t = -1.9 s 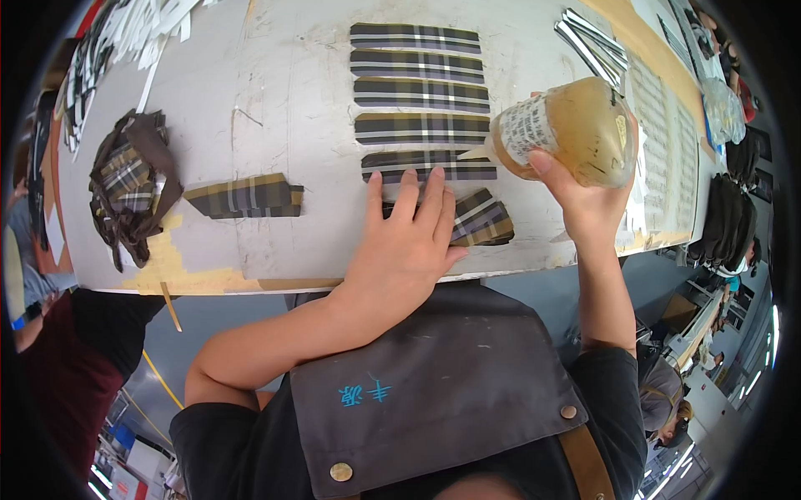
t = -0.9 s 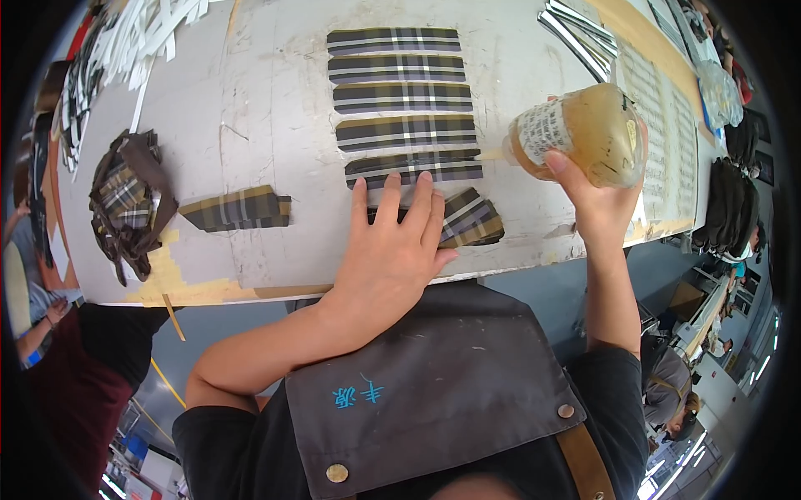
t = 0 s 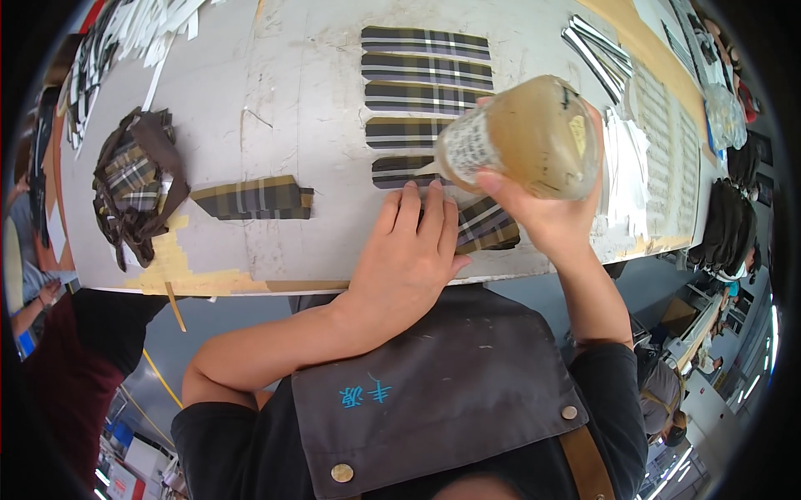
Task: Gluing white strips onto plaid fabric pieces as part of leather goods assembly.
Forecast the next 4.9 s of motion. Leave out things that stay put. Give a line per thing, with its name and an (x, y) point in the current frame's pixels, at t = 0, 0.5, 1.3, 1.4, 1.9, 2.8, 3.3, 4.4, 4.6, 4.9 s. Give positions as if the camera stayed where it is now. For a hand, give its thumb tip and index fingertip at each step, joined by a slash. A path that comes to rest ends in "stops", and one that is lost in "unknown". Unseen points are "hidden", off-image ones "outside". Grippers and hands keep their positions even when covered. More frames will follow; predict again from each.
glue squeeze bottle: (519, 141) (605, 166) (475, 75) (503, 82) (595, 119) (568, 115) (649, 117) (570, 72) (593, 85) (512, 53)
left hand: (452, 263)/(448, 206) (449, 256)/(444, 202) (412, 207)/(405, 162) (412, 206)/(405, 161) (409, 201)/(403, 159) (412, 205)/(407, 160) (408, 199)/(404, 163) (402, 166)/(396, 127) (401, 167)/(395, 128) (409, 174)/(401, 133)
right hand: (469, 180)/(538, 89) (577, 176)/(624, 135) (421, 122)/(500, 30) (450, 122)/(522, 41) (559, 130)/(610, 87) (530, 137)/(584, 82) (654, 119)/(652, 93) (528, 90)/(582, 44) (553, 96)/(601, 60) (460, 86)/(532, 18)

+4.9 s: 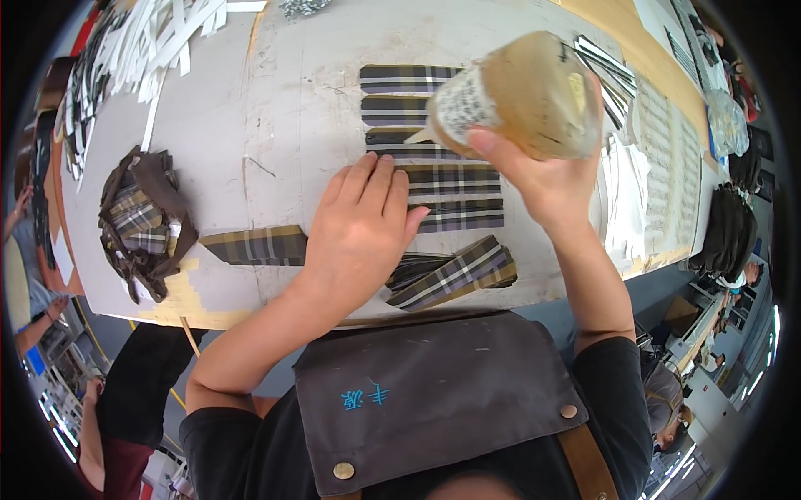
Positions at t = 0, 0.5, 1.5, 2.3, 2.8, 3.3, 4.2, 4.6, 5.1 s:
glue squeeze bottle: (514, 101) (523, 105) (497, 93) (569, 66) (458, 46) (538, 65) (459, 50) (516, 67) (594, 101)
left hand: (410, 212)/(401, 174) (408, 211)/(400, 174) (411, 212)/(400, 176) (394, 173)/(388, 143) (365, 157)/(360, 134) (369, 156)/(370, 136) (377, 162)/(371, 143) (371, 163)/(372, 144) (366, 158)/(366, 142)
right hand: (460, 142)/(536, 57) (470, 144)/(543, 64) (443, 138)/(510, 48) (545, 78)/(567, 28) (413, 86)/(476, 6) (493, 91)/(553, 33) (404, 97)/(478, 7) (467, 104)/(535, 31) (559, 114)/(606, 73)

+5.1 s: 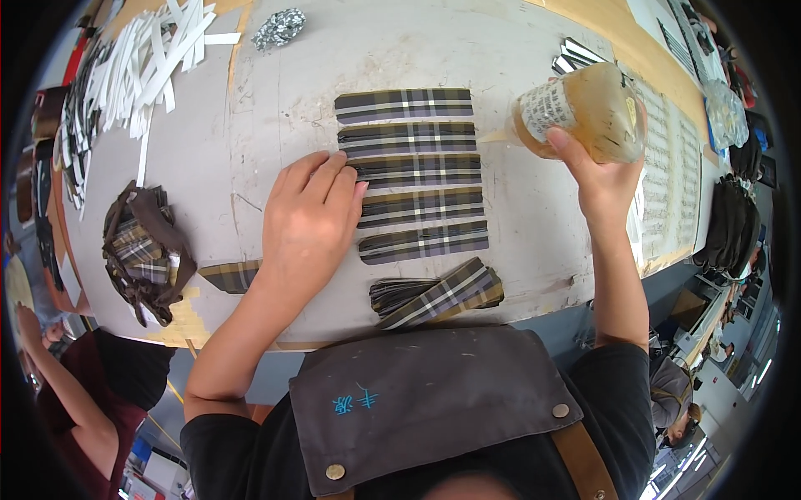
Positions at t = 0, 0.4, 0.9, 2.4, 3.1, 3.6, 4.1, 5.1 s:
glue squeeze bottle: (581, 114) (564, 60) (396, 28) (436, 37) (611, 84) (655, 199) stops
left hand: (350, 186)/(348, 171) (346, 153)/(343, 141) (354, 151)/(346, 139) (350, 153)/(350, 136) (350, 150)/(345, 132) (312, 153)/(313, 131) (347, 195)/(349, 170) (432, 236)/(437, 214)
right hand: (542, 131)/(594, 81) (559, 66)/(568, 29) (372, 86)/outside (409, 86)/(462, 8) (598, 87)/(620, 62) (645, 194)/(670, 183) (589, 183)/(609, 164) (537, 224)/(518, 243)

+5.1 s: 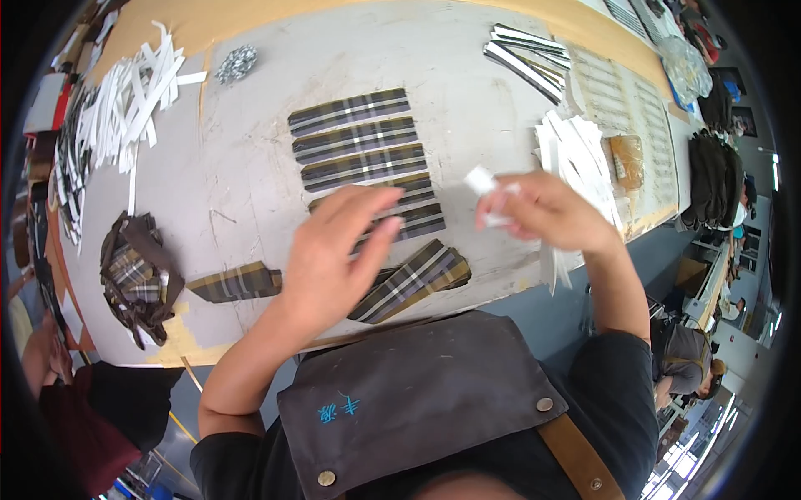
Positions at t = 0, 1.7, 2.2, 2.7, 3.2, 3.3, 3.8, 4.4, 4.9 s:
small bunch of white strips: (513, 210) (501, 250) (503, 268) (476, 222) (471, 218) (470, 217) (473, 214) (478, 210) (471, 241)
white strip: hidden (402, 238) (408, 249) (389, 237) (389, 237) (384, 233) (391, 233) (392, 231) (384, 228)
left hand: (391, 221)/(391, 199) (338, 260)/(335, 251) (351, 262)/(348, 255) (331, 256)/(326, 252) (318, 261)/(316, 247) (341, 284)/(346, 265) (357, 298)/(357, 262) (353, 296)/(358, 263) (373, 256)/(383, 246)
right hand: (491, 195)/(480, 220) (474, 252)/(469, 238) (481, 268)/(470, 249) (448, 229)/(459, 224) (444, 227)/(459, 222) (443, 225)/(458, 221) (454, 222)/(460, 218) (458, 215)/(467, 210) (429, 258)/(430, 262)

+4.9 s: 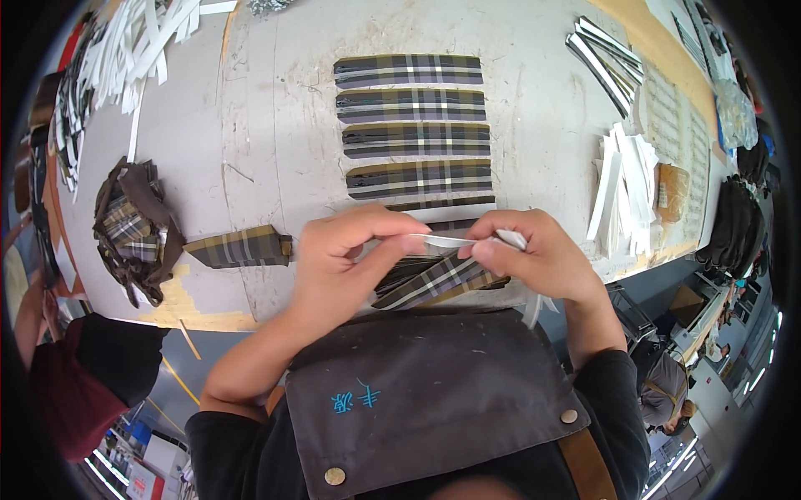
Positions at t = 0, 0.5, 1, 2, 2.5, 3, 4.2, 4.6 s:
small bunch of white strips: (514, 242) (524, 231) (534, 197) (524, 185) (543, 182) (491, 232) (497, 250) (501, 255)
white strip: (446, 240) (440, 231) (428, 187) (424, 181) stops
left hand: (408, 242)/(422, 233) (387, 240)/(395, 224) (357, 190)/(343, 169) (353, 192)/(354, 183) (353, 197)/(351, 188) (389, 266)/(389, 211) (448, 234)/(449, 224) (454, 241)/(451, 229)
right hand: (468, 253)/(466, 255) (479, 246)/(482, 236) (494, 192)/(498, 195) (488, 178)/(500, 182) (512, 175)/(512, 170) (494, 223)/(462, 192) (471, 207)/(445, 255) (471, 215)/(459, 256)

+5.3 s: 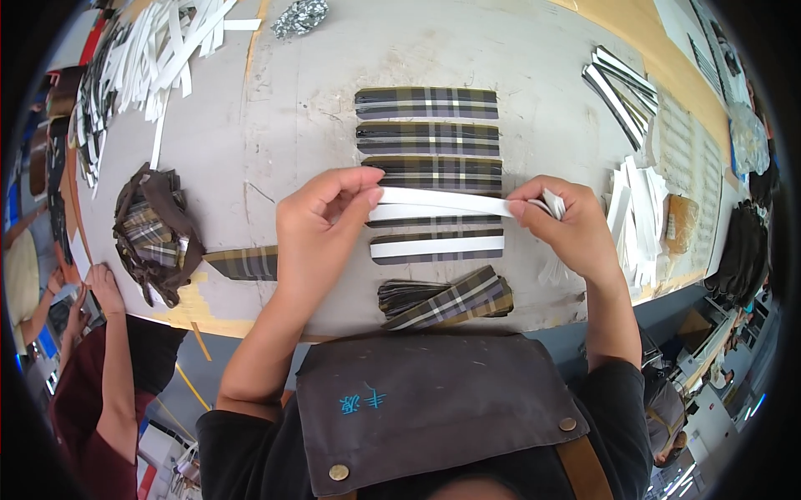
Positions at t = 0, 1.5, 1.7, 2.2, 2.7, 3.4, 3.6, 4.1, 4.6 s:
small bunch of white strips: (552, 207) (558, 183) (525, 199) (516, 205) (493, 234) (544, 192) (543, 190) (541, 150) (539, 147)
white strip: (443, 200) (431, 173) stops
white strip: hidden hidden hidden hidden hidden (458, 204) (453, 195) (430, 145) (430, 143)
left hand: (375, 195)/(374, 176) (342, 188)/(346, 157) (384, 228)/(401, 195) (394, 235)/(397, 196) (454, 242)/(454, 218) (396, 203)/(396, 192) (392, 189)/(392, 173) (361, 147)/(347, 122) (361, 146)/(346, 112)
right hand: (509, 205)/(511, 209) (525, 175)/(528, 173) (500, 192)/(494, 173) (496, 198)/(484, 176) (463, 242)/(446, 196) (507, 201)/(493, 197) (502, 196)/(490, 188) (497, 152)/(494, 141) (495, 148)/(499, 135)

